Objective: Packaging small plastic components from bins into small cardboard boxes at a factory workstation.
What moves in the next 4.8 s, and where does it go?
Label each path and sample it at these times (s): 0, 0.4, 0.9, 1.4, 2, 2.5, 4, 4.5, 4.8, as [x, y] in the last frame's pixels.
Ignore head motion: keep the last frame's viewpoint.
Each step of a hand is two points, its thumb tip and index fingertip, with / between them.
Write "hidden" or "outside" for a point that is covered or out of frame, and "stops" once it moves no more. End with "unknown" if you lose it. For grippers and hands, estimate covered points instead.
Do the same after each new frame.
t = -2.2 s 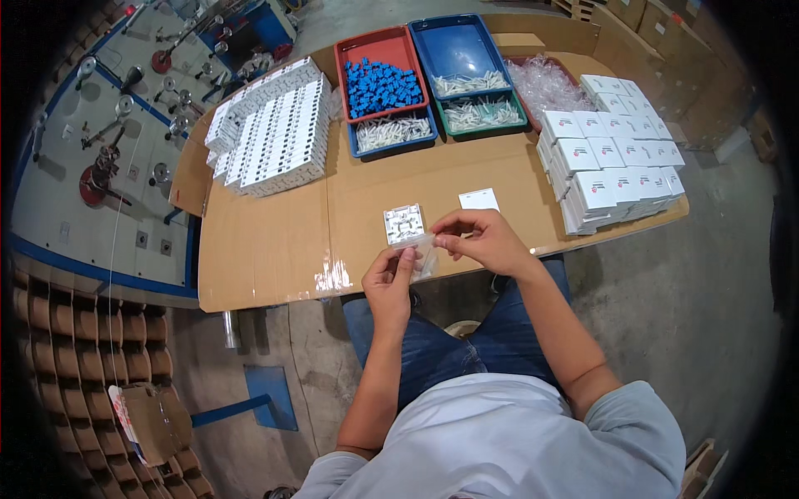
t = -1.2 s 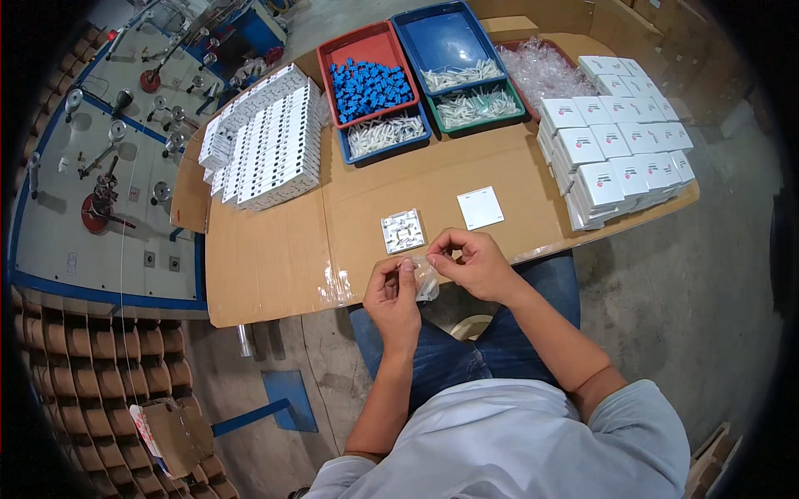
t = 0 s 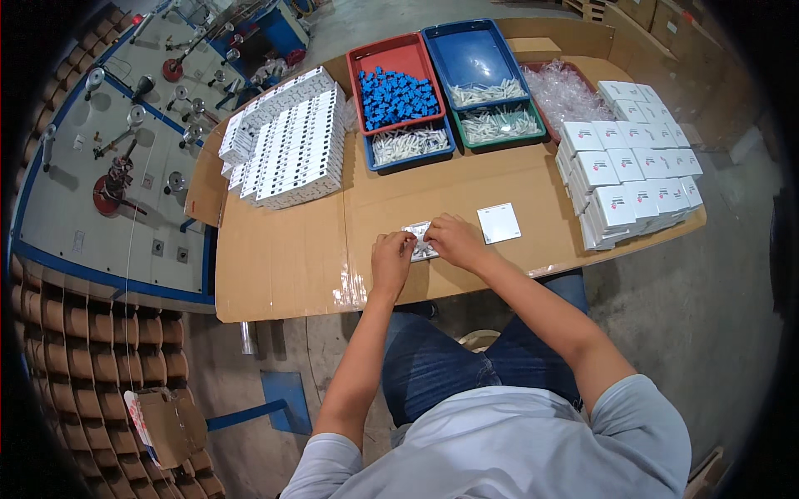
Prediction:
small blue plastic component: hidden hidden hidden hidden hidden [389, 64] [417, 233] stops
left hand: [414, 244]/[410, 238] [419, 254]/[415, 244] [430, 265]/[425, 249] [440, 264]/[404, 224] [445, 266]/[409, 235] [446, 263]/[414, 235] [442, 261]/[409, 230] stops
right hand: [431, 241]/[427, 240] [438, 238]/[436, 239] [441, 236]/[441, 236] [447, 202]/[446, 201] [404, 74]/[404, 72] [391, 66]/[389, 61] [426, 240]/[416, 226] stops

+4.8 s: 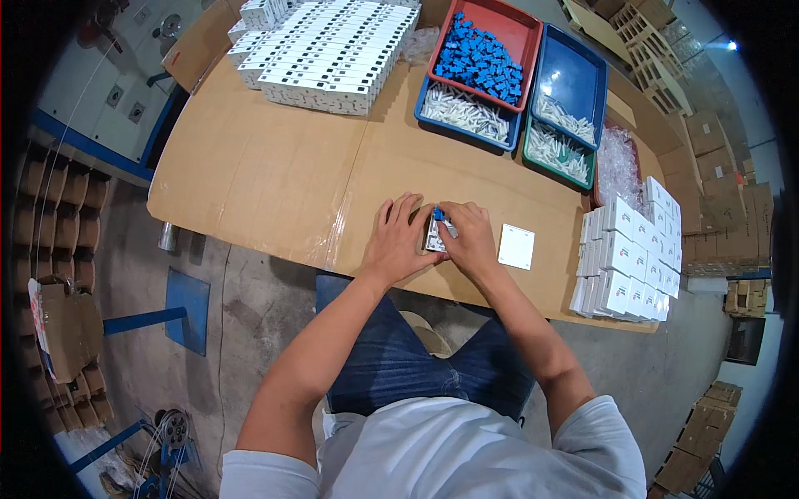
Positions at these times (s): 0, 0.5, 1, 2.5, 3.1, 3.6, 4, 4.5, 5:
white square box base: [438, 232] [437, 233] [450, 233] [471, 300] [471, 301] [456, 277] [486, 300] [507, 317] [496, 290]
white square lid: [516, 247] [516, 247] [513, 245] [467, 294] [466, 293] [475, 284] [482, 276] hidden hidden
left hand: [443, 254]/[430, 204] [441, 254]/[430, 206] [441, 254]/[422, 203] [434, 250]/[465, 255] [433, 254]/[466, 255] [426, 255]/[446, 245] [450, 280]/[445, 246] [466, 303]/[461, 284] [459, 284]/[460, 264]
right hand: [443, 226]/[440, 209] [442, 230]/[438, 215] [508, 254]/[528, 245] [451, 318]/[457, 276] [450, 314]/[453, 281] [471, 283]/[488, 251] [475, 296]/[478, 278] [482, 314]/[486, 290] [460, 298]/[475, 265]

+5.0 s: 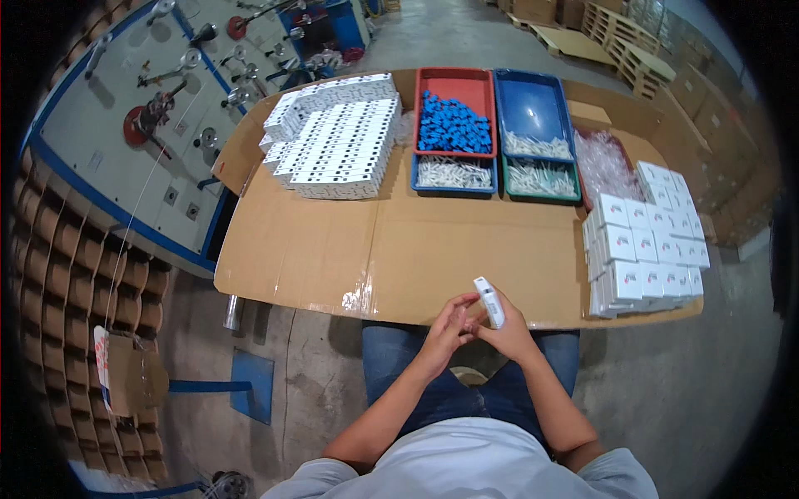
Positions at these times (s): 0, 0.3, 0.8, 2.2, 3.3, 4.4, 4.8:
white square box base: [489, 303] [468, 262] [356, 121] [321, 100] [329, 112] hidden hidden
left hand: [463, 308]/[466, 295] [401, 273]/[397, 261] [358, 259]/[343, 248] [354, 265]/[340, 254] [359, 265]/[345, 253] stops
right hand: [474, 324]/[483, 295] [474, 275]/[476, 257] [371, 118]/[379, 119] [356, 136]/[359, 135] [344, 122]/[345, 111] [320, 119]/[317, 108] [316, 127]/[315, 117]

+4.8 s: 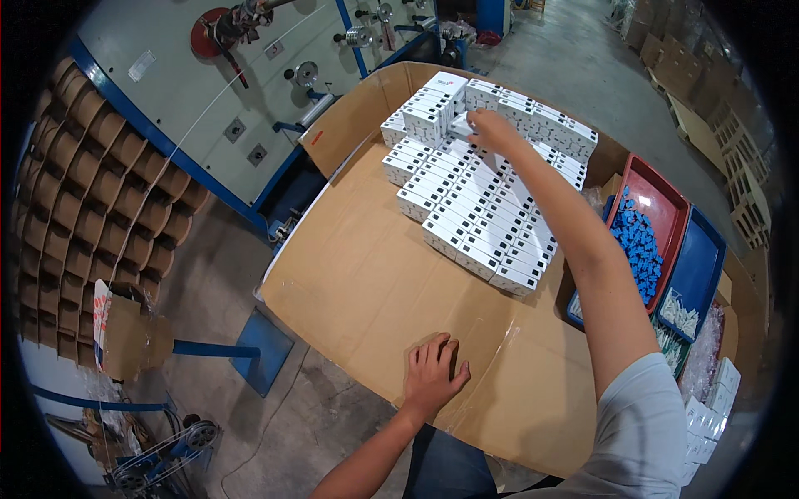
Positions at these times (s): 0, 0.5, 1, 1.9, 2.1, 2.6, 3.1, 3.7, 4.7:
closed white square box: [464, 126] [470, 105] [478, 100] [481, 106] [481, 106] hidden hidden hidden hidden
white square box base: hidden hidden hidden hidden hidden hidden [674, 476] [672, 463] [581, 479]
left hand: [465, 363]/[455, 342] [466, 364]/[455, 342] [466, 363]/[455, 343] [462, 361]/[450, 341] [459, 359]/[447, 338] [453, 348]/[449, 349] [422, 419]/[409, 398] [448, 435]/[416, 401] [585, 466]/[583, 466]
right hand: [468, 140]/[471, 124] [482, 108]/[482, 96] [491, 105]/[485, 93] [509, 234]/[516, 224] [512, 392]/[513, 386] [526, 467]/[532, 454] [668, 475]/[673, 470] [671, 465]/[670, 471] [591, 478]/[611, 452]

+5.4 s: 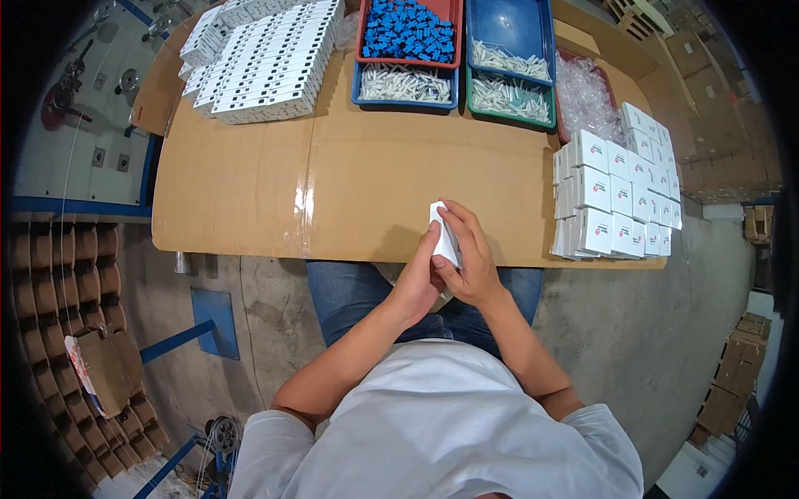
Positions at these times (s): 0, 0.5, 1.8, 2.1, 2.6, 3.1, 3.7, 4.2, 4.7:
white square box base: [443, 235] [436, 235] [428, 245] [425, 242] [422, 253] [398, 241] [414, 218] [408, 195] [410, 197]
white square lid: hidden hidden [436, 243] [431, 239] [431, 250] [477, 210] [468, 210] [477, 204] [484, 201]
left hand: [429, 224]/[455, 227] [429, 229]/[451, 228] [416, 232]/[440, 228] [408, 229]/[427, 217] [396, 221]/[440, 223] [372, 221]/[407, 212] [415, 236]/[384, 193] [418, 219]/[384, 184] [416, 226]/[379, 186]
right hand: [430, 257]/[438, 213] [437, 257]/[436, 217] [431, 264]/[430, 225] [418, 265]/[423, 211] [419, 285]/[421, 224] [473, 211]/[470, 191] [468, 212]/[473, 183] [481, 230]/[468, 213] [572, 132]/[567, 126]

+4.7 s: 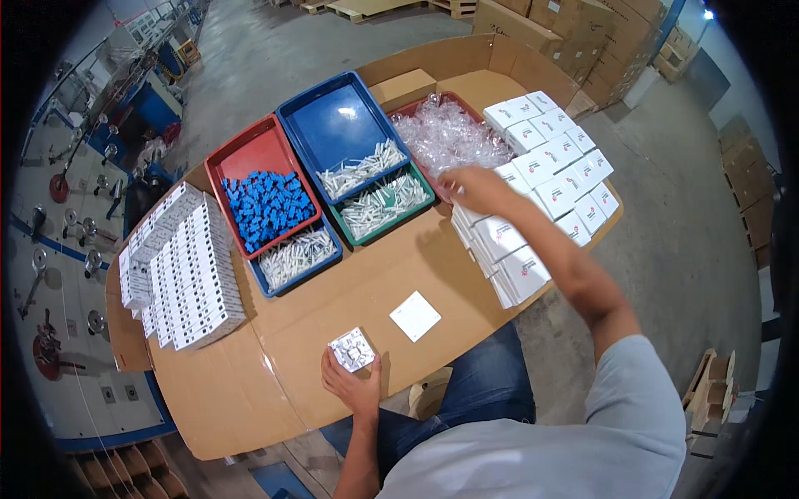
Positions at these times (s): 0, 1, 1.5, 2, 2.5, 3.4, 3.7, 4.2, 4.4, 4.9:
small clear plastic bag of parts: hidden [452, 154] [411, 347] [370, 360] stops
left hand: [378, 360]/[328, 349] [355, 369]/[327, 363] [389, 341]/[392, 333] [347, 363]/[349, 361] [347, 372]/[338, 370] [373, 368]/[374, 368] [353, 362]/[362, 356] [347, 368]/[351, 356] [349, 368]/[350, 357] [358, 365]/[361, 360]
right hand: [449, 194]/[443, 190] [454, 149]/[452, 152] [422, 346]/[418, 345] [385, 359]/[378, 351] [380, 357]/[379, 357] [379, 354]/[371, 345] [379, 357]/[369, 342] [378, 354]/[374, 350] [379, 353]/[372, 350] [380, 351]/[380, 350]

